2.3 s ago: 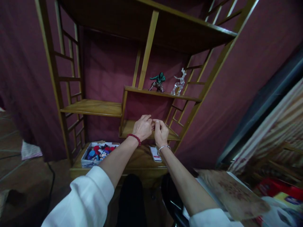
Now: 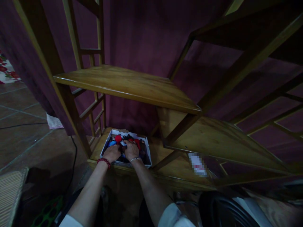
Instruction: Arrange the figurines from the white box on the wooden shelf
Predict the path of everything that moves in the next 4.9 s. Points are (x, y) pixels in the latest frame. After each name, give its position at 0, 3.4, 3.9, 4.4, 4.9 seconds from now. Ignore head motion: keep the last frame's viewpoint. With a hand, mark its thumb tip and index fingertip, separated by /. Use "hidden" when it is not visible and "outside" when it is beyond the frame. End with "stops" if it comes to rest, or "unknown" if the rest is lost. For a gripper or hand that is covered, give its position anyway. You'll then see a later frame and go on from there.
left hand: (119, 151)/(121, 151) (125, 148)/(126, 148) stops
right hand: (124, 148)/(123, 142) (133, 154)/(132, 150) (131, 151)/(129, 144) (131, 153)/(129, 149) (138, 156)/(134, 153)

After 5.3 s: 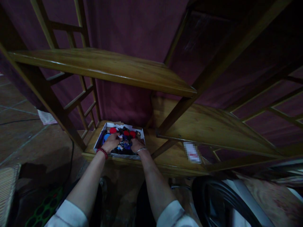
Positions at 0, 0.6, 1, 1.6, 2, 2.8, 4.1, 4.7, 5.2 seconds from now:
left hand: (121, 140)/(122, 140) (123, 142)/(124, 142) (123, 142)/(124, 142) (122, 140)/(124, 139) (124, 141)/(126, 138) (127, 139)/(131, 137) (123, 137)/(124, 136) (123, 135)/(124, 135) unknown
right hand: (133, 148)/(130, 145) (132, 147)/(129, 144) (131, 147)/(128, 144) (131, 146)/(126, 144) (131, 144)/(127, 141) (134, 138)/(133, 135) (136, 135)/(136, 132) (132, 132)/(132, 130) (132, 132)/(132, 130)

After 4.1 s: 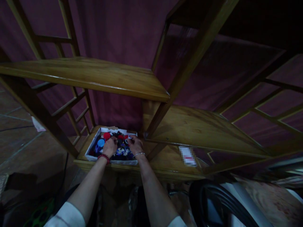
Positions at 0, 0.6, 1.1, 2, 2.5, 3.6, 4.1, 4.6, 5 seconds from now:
small white cat figurine in dark outfit: (127, 141) (124, 138) (125, 136) (124, 136) stops
right hand: (128, 139)/(128, 136) (124, 137)/(125, 134) (125, 136)/(125, 134) (123, 136)/(124, 134) (123, 137)/(124, 133) (123, 136)/(124, 132) (123, 138)/(123, 133) (123, 138)/(123, 133) (122, 139)/(121, 134)

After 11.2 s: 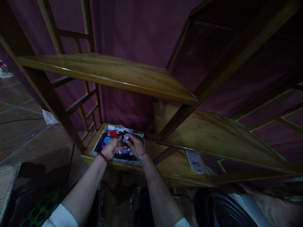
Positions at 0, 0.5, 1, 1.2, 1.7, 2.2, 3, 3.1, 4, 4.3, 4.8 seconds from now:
right hand: (127, 141)/(124, 136) (127, 141)/(124, 136) (126, 141)/(125, 135) (126, 140)/(126, 135) (128, 139)/(128, 135) (129, 139)/(129, 135) (129, 138)/(129, 134) (129, 138)/(129, 134) (129, 139)/(128, 133) (127, 139)/(129, 131) (127, 146)/(129, 134)

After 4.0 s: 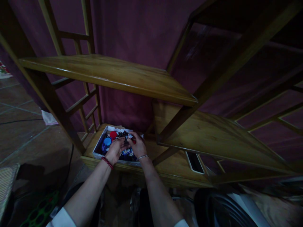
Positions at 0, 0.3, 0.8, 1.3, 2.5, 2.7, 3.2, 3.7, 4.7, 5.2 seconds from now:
small white cat figurine in dark outfit: (129, 137) (128, 136) (128, 140) (131, 158) hidden (297, 226) (239, 146) (219, 125) (192, 115) (190, 114)
left hand: (126, 140)/(126, 139) (125, 138)/(125, 138) (124, 143)/(124, 144) (127, 163)/(128, 152) unknown
right hand: (129, 140)/(128, 134) (128, 140)/(129, 132) (127, 147)/(129, 135) (127, 171)/(130, 152) unknown

